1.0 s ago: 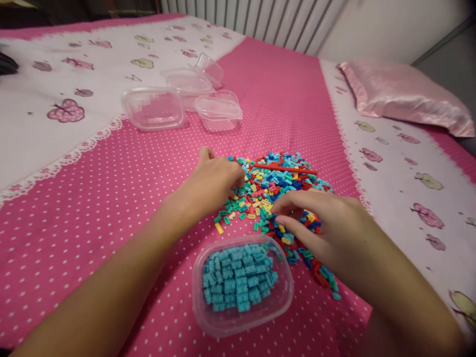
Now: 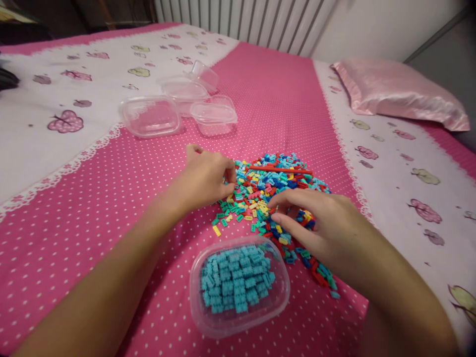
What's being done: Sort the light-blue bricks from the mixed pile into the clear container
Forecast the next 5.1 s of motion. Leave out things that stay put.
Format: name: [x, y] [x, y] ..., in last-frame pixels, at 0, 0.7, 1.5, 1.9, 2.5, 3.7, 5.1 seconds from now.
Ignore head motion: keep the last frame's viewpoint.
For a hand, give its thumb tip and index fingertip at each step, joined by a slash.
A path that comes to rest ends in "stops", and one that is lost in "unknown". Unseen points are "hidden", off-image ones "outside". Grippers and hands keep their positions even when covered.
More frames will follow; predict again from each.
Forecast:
light-blue brick: [225, 181] [273, 219] hidden hidden hidden hidden hidden
left hand: [229, 187]/[231, 189] [278, 224]/[285, 197] [247, 199]/[245, 186] [242, 195]/[250, 172] [243, 200]/[249, 173] [228, 192]/[231, 191] [244, 196]/[234, 209]
right hand: [277, 213]/[268, 210] [274, 217]/[268, 219] [285, 274]/[270, 285] [287, 270]/[270, 275] [277, 272]/[264, 282] [280, 250]/[275, 253] [276, 245]/[267, 254]

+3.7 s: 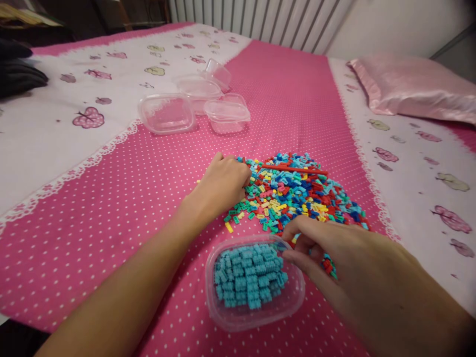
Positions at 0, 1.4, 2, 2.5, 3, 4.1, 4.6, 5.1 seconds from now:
light-blue brick: hidden [281, 245] [284, 287] hidden hidden hidden hidden hidden
left hand: [240, 188]/[242, 188] [258, 193]/[248, 205] [242, 167]/[231, 181] [237, 171]/[232, 179] [218, 164]/[222, 165] [226, 190]/[234, 193] [235, 186]/[234, 192] [233, 188]/[234, 194]
right hand: [295, 248]/[290, 250] [291, 244]/[281, 251] [298, 284]/[293, 294] [288, 275]/[287, 295] [293, 276]/[289, 290] [311, 256]/[306, 275] [316, 247]/[308, 261] [311, 244]/[308, 257]

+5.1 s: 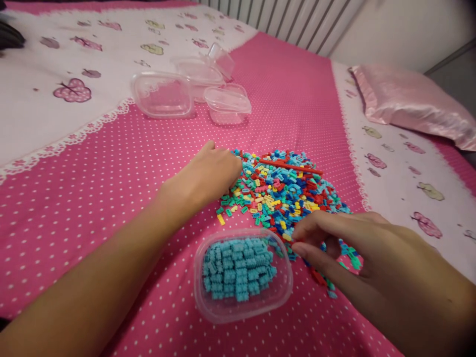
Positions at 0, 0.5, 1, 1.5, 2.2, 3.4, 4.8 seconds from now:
light-blue brick: hidden [278, 206] [274, 295] hidden hidden hidden hidden
left hand: [228, 181]/[228, 187] [277, 213]/[269, 206] [262, 227]/[259, 208] [259, 220]/[254, 204] [247, 200]/[251, 202] [238, 185]/[238, 187] [223, 249]/[221, 254]
right hand: [302, 240]/[298, 253] [286, 210]/[278, 204] [292, 272]/[285, 295] [282, 276]/[279, 299] [294, 212]/[289, 218] [256, 191]/[249, 190] [254, 190]/[250, 189]

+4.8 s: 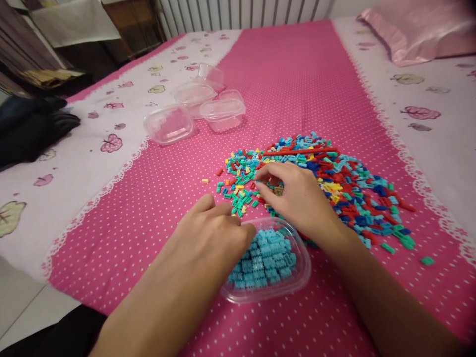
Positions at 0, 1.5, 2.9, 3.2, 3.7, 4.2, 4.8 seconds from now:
left hand: [240, 244]/[238, 249] [241, 243]/[241, 248] [247, 239]/[239, 252] [249, 232]/[243, 246] [221, 189]/[223, 193] [210, 181]/[217, 175] [224, 188]/[231, 187]
right hand: [260, 185]/[256, 185] [249, 224]/[257, 227] [262, 209]/[259, 215] [267, 201]/[267, 206] [271, 188]/[264, 172] [274, 183]/[273, 183] [281, 184]/[280, 182]

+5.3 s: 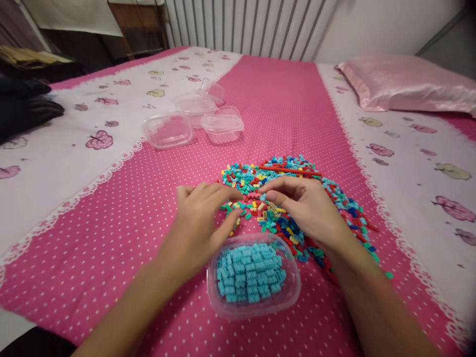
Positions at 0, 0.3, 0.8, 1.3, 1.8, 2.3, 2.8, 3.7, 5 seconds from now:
light-blue brick: [263, 197] [250, 220] [240, 268] [241, 266] [240, 263] hidden hidden hidden hidden
left hand: [241, 211]/[242, 203] [250, 224]/[249, 222] [237, 264]/[239, 265] [243, 254]/[232, 260] [239, 244]/[234, 256] [226, 211]/[230, 215] [230, 212]/[231, 218] [242, 227]/[244, 229] [224, 213]/[223, 222]
right hand: [262, 194]/[258, 195] [244, 228]/[257, 225] [257, 233]/[261, 229] [258, 227]/[261, 226] [263, 221]/[265, 222] [269, 203]/[266, 195] [275, 199]/[271, 199] [246, 231]/[249, 225] [287, 183]/[282, 174]

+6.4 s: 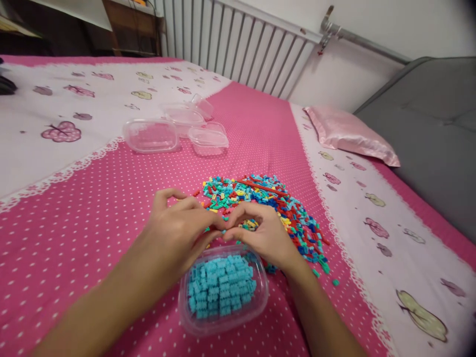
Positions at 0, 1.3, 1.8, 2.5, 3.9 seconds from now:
light-blue brick: [224, 233] [207, 260] hidden hidden hidden
left hand: [218, 225]/[221, 232] [197, 256]/[202, 258] [194, 239]/[197, 245] [208, 265]/[197, 274] [207, 241]/[205, 247]
right hand: [216, 231]/[227, 232] [303, 296]/[303, 284] [320, 295]/[313, 282] [234, 283]/[223, 299] [221, 307]/[228, 314]

